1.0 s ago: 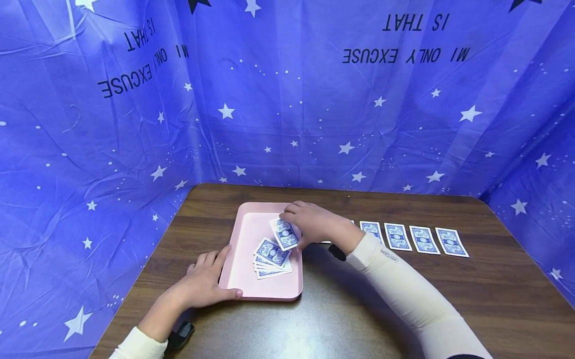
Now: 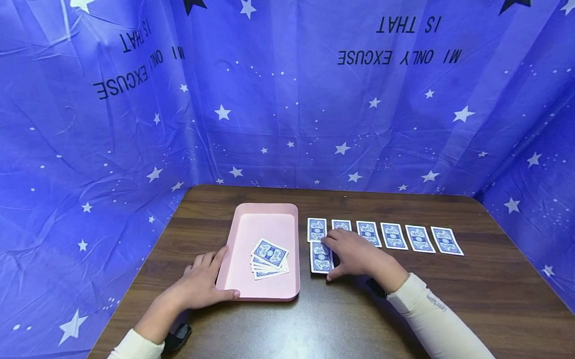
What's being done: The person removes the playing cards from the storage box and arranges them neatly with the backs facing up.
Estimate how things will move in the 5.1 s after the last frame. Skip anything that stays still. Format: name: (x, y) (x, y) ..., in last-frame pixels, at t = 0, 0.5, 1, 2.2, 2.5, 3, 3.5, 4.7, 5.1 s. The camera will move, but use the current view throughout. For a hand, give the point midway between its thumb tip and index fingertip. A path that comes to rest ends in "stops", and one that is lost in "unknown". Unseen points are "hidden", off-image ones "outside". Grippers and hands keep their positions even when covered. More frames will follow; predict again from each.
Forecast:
right hand: (324, 260) (322, 269) (319, 269) (294, 244) (282, 243) (276, 249) stops

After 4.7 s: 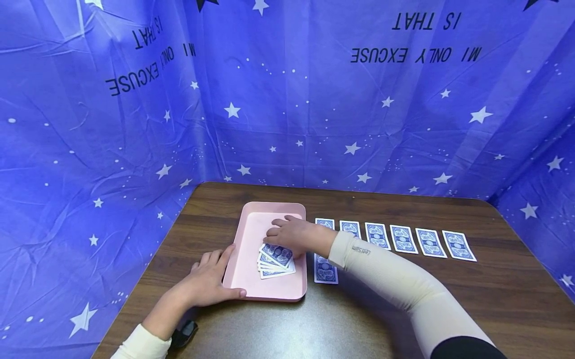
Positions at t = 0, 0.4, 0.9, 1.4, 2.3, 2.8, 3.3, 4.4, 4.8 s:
blue-backed playing card: (278, 254) (277, 252) (281, 247) (300, 243) (340, 251) (354, 264) (356, 269) stops
right hand: (278, 251) (280, 250) (284, 246) (302, 246) (343, 253) (356, 267) (359, 271) (342, 261) (318, 250)

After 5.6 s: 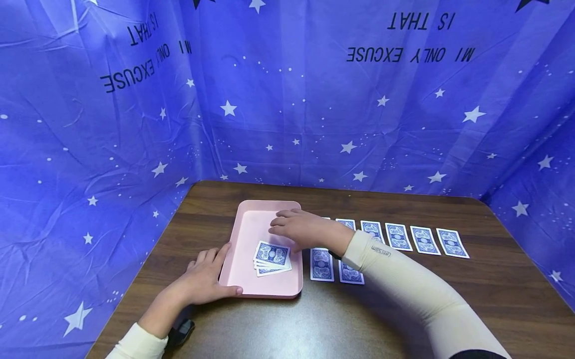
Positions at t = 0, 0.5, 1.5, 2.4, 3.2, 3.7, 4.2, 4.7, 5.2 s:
blue-backed playing card: (272, 253) (272, 253) (272, 256) (273, 253) (288, 238) (324, 234) (361, 246) (381, 267) (383, 271)
right hand: (280, 244) (276, 246) (271, 255) (273, 252) (289, 239) (327, 234) (363, 248) (382, 268) (383, 274)

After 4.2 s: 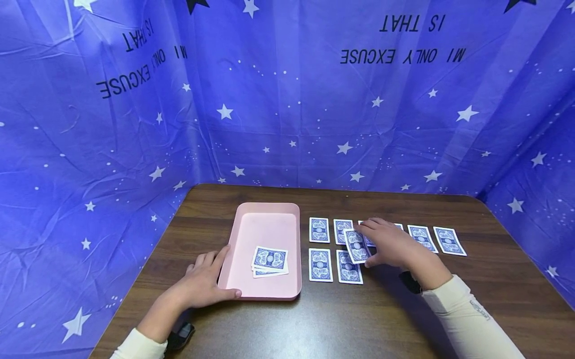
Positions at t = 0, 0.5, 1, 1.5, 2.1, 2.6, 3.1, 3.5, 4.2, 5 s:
blue-backed playing card: (358, 245) (377, 266) (379, 270) stops
right hand: (361, 247) (380, 268) (381, 274) (381, 275) (373, 267) (336, 251) (299, 248) (279, 250) (270, 253) (267, 260)

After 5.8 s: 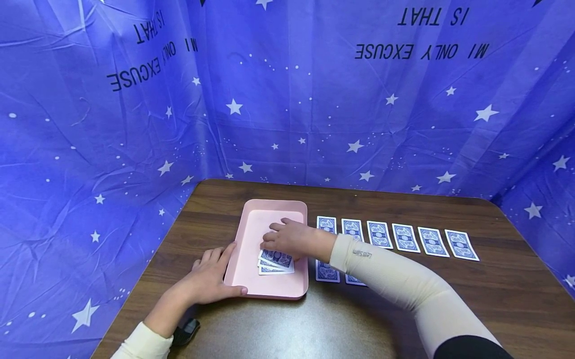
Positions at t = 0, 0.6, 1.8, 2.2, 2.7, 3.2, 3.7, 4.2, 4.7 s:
blue-backed playing card: (277, 257) (280, 253) (346, 252) (383, 259) (416, 269) (422, 274) (421, 275) (420, 270) (420, 270)
right hand: (276, 256) (281, 251) (347, 253) (384, 261) (415, 273) (420, 278) (420, 279) (418, 274) (386, 252)

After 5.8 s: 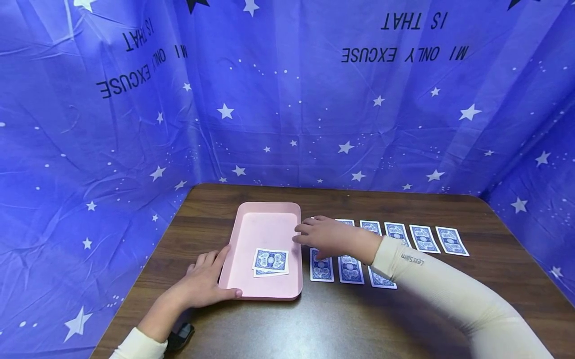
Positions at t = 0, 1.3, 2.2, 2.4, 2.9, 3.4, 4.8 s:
blue-backed playing card: (271, 260) (271, 260) (270, 262) (270, 262) (271, 260) (275, 255) (344, 250)
right hand: (304, 251) (272, 252) (269, 263) (269, 263) (271, 260) (275, 255) (342, 251)

